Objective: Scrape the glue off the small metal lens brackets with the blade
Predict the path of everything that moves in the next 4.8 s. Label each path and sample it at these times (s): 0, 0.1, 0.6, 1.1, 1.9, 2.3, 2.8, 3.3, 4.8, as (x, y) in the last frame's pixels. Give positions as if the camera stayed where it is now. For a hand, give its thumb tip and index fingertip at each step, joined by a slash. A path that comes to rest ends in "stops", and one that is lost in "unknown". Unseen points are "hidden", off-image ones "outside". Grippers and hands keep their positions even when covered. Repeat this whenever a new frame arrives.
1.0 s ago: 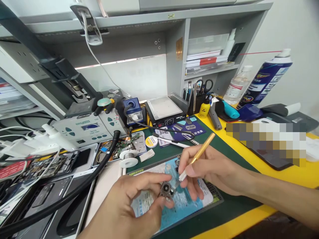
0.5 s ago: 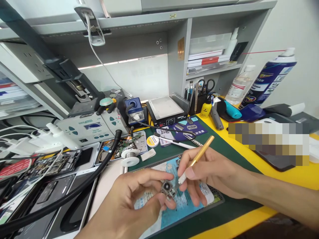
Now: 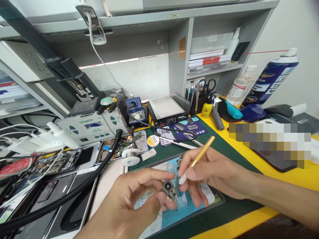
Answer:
left hand: (175, 198)/(175, 179) (174, 197)/(175, 178) (169, 188)/(173, 179) (172, 188)/(173, 179) (173, 193)/(175, 177) (171, 192)/(173, 178) (171, 193)/(174, 178) (170, 194)/(172, 181) (169, 192)/(171, 179)
right hand: (186, 176)/(182, 177) (186, 177)/(182, 178) (184, 173)/(179, 174) (186, 177)/(180, 177) (187, 173)/(178, 174) (188, 174)/(179, 173) (187, 172)/(179, 173) (187, 164)/(180, 169) (181, 174)/(187, 184)

